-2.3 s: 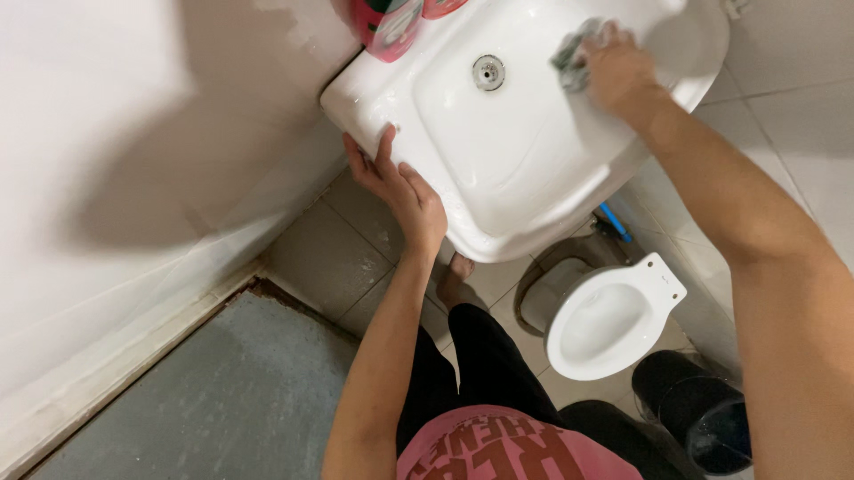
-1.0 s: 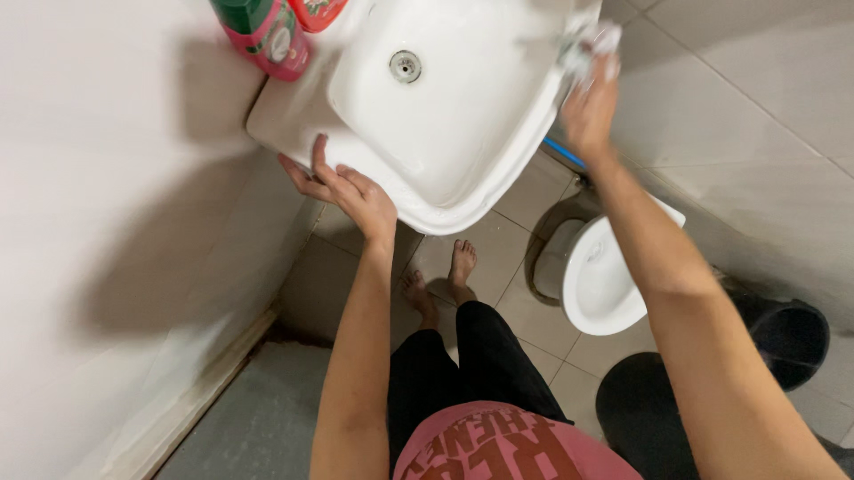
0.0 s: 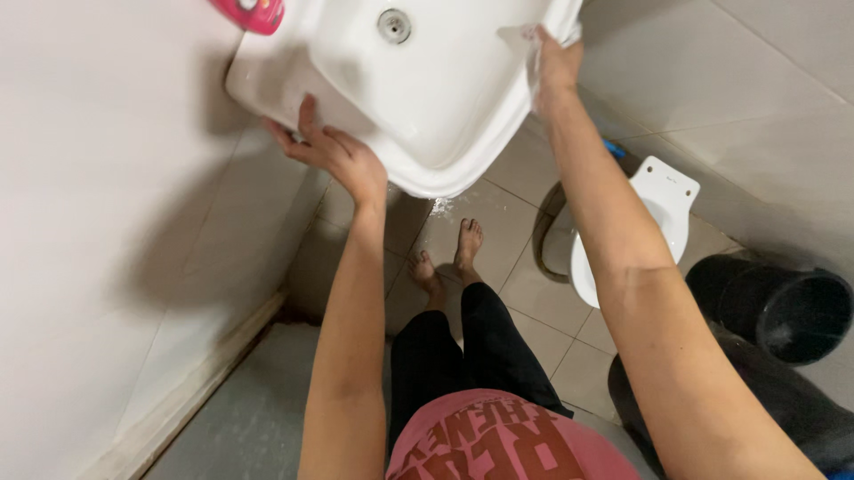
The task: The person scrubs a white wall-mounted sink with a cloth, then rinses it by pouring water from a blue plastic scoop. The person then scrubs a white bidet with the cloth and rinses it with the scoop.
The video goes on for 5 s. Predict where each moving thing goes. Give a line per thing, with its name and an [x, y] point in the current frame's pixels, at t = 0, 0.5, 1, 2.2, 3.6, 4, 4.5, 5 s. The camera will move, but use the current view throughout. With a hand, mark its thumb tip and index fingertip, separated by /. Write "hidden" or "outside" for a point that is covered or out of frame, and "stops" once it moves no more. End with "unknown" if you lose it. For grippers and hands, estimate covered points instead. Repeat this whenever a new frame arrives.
green scrubbing cloth: [542, 48] [417, 221] [383, 119] [423, 145] [535, 77] outside [503, 135] outside
left hand: [324, 130]/[303, 96] [322, 143]/[269, 122] [312, 205]/[264, 195] [361, 203]/[317, 184] [445, 163]/[424, 124] [453, 161]/[430, 122] stops
right hand: [530, 38]/[546, 36] [430, 181]/[408, 186] [401, 155]/[365, 119] [441, 175]/[417, 148] [537, 101]/[526, 79] [570, 11]/outside [510, 162]/[498, 138] outside

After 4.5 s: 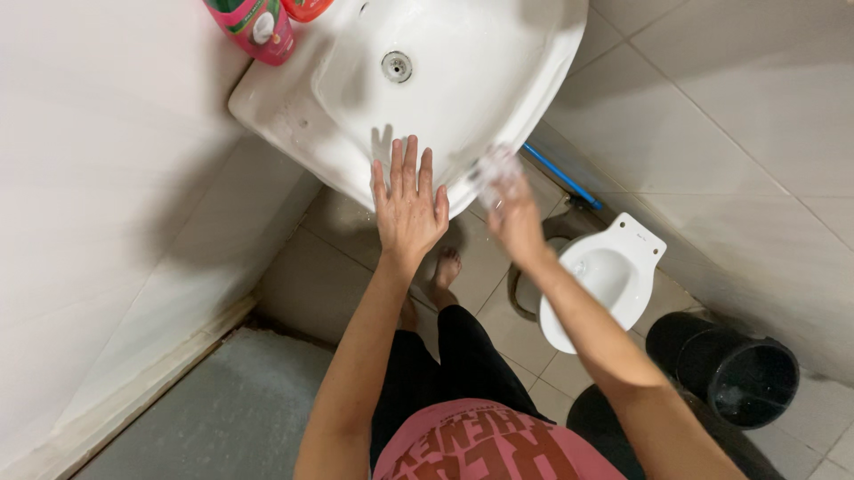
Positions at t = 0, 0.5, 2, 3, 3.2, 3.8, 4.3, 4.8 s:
green scrubbing cloth: [494, 171] [579, 43] [489, 226] [391, 147] [356, 95] [372, 36] outside [407, 136]
left hand: [440, 187]/[425, 148] [442, 186]/[430, 150] [445, 193]/[438, 157] [342, 227]/[318, 201] [357, 209]/[334, 181] [363, 147]/[341, 113] [354, 150]/[323, 112] [361, 158]/[321, 115]
right hand: [498, 197]/[488, 173] [585, 35]/[579, 25] [500, 209]/[485, 200] [400, 172]/[384, 141] [371, 117]/[363, 91] [373, 42]/[378, 19] outside [408, 150]/[398, 142]

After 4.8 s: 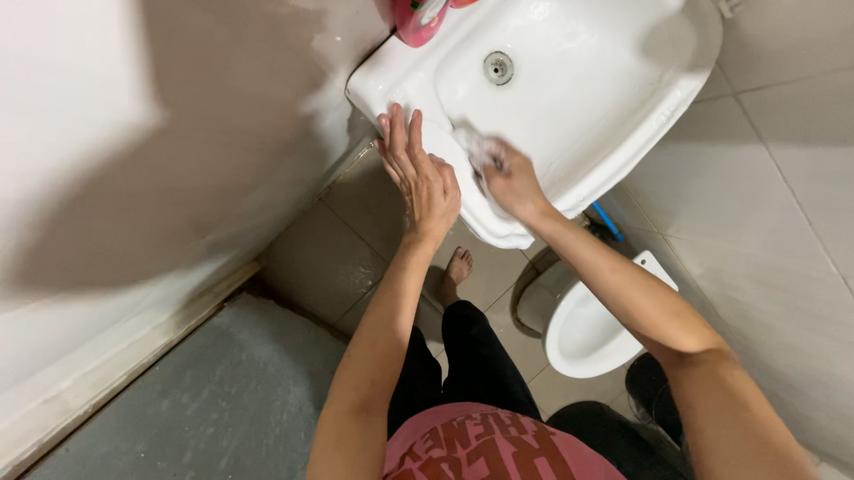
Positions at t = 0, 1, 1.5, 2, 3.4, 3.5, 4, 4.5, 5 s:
green scrubbing cloth: [476, 147] [501, 132] [484, 52] hidden [454, 86] [442, 106] [569, 128] [513, 208] [519, 217]
left hand: [431, 160]/[412, 112] [416, 167]/[404, 113] [409, 162]/[396, 113] [408, 158]/[397, 111] [412, 164]/[405, 113] stops
right hand: [474, 161]/[464, 150] [509, 158]/[503, 140] [496, 46]/[497, 2] unknown

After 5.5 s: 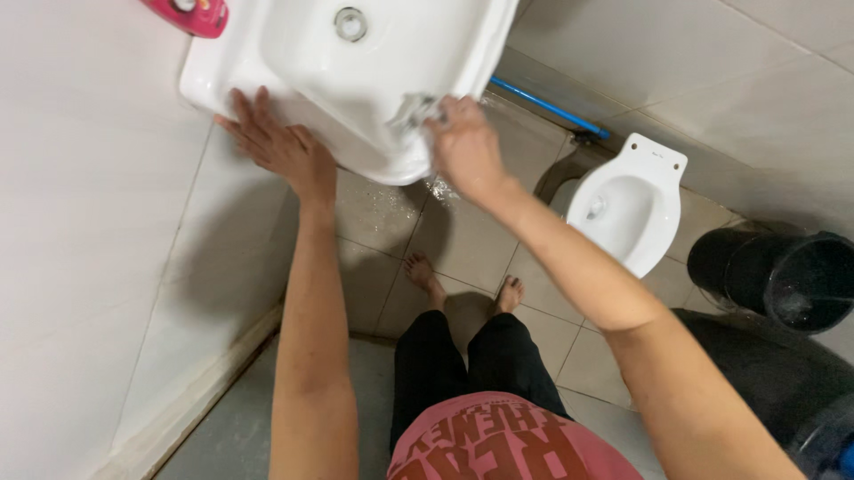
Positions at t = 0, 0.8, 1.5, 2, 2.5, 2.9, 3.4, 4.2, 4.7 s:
green scrubbing cloth: [418, 115] [669, 310] [718, 392] [684, 388] [682, 354] [626, 257] [423, 66] outside outside
blue plastic scoop: [846, 460] [846, 460] [846, 460] outside outside [781, 160] outside outside outside
left hand: [292, 121]/[262, 89] [734, 240]/[733, 241] [816, 380]/[784, 385] [822, 377]/[806, 387] [833, 351]/[813, 352] [699, 237]/[680, 253] [403, 16]/[411, 48] outside outside
right hand: [449, 136]/[433, 117] [686, 321]/[668, 309] [727, 399]/[714, 384] [695, 392]/[683, 379] [689, 361]/[675, 342] [630, 271]/[619, 243] [414, 43]/[403, 45] outside outside

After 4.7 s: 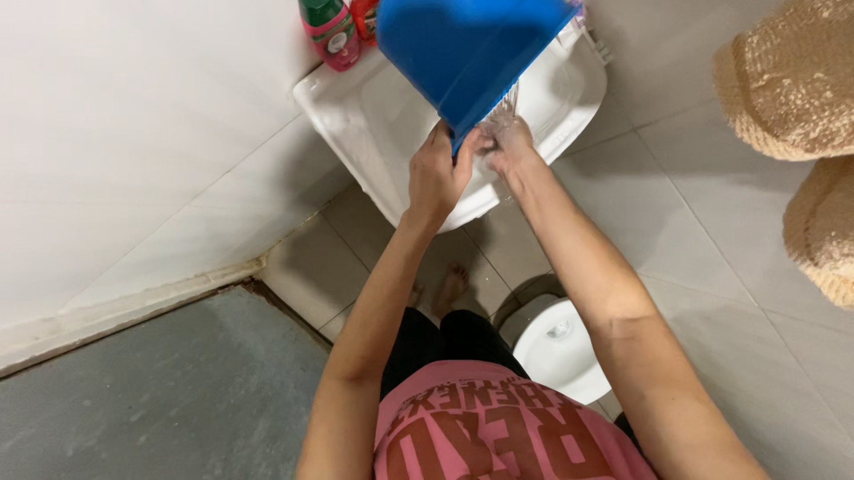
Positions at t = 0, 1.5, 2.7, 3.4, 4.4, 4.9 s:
green scrubbing cloth: [491, 136] [513, 163] outside [567, 439] [571, 458] [567, 469]
blue plastic scoop: [467, 47] [504, 86] outside outside outside outside
left hand: [475, 130]/[463, 124] [467, 169]/[458, 155] [665, 479]/[653, 468] [636, 424]/[642, 417] [695, 476]/[690, 473] outside
right hand: [499, 105]/[489, 109] [518, 180]/[518, 157] outside [614, 469]/[607, 460] outside/[617, 469] [630, 478]/[626, 471]

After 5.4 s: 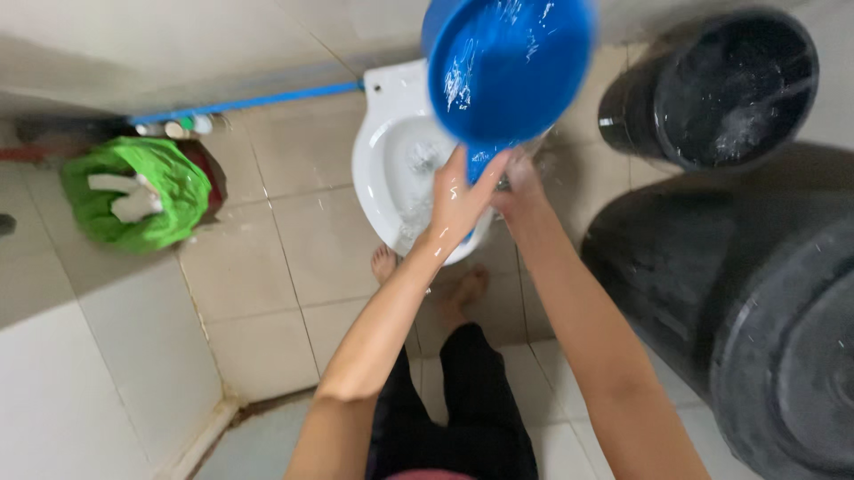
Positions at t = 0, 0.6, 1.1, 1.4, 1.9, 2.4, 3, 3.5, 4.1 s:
green scrubbing cloth: [506, 179] [480, 108] [306, 89] stops
blue plastic scoop: [508, 67] [378, 220] [373, 219] [267, 251] outside outside outside outside outside
left hand: [507, 152]/[491, 146] [394, 277]/[391, 275] [389, 294]/[372, 281] [306, 307]/[313, 306] [20, 442]/[19, 431] outside outside outside outside
right hand: [512, 138]/[488, 135] [486, 148]/[495, 121] [434, 181]/[426, 190] [346, 193]/[333, 208] [72, 254]/[58, 268] outside outside outside outside

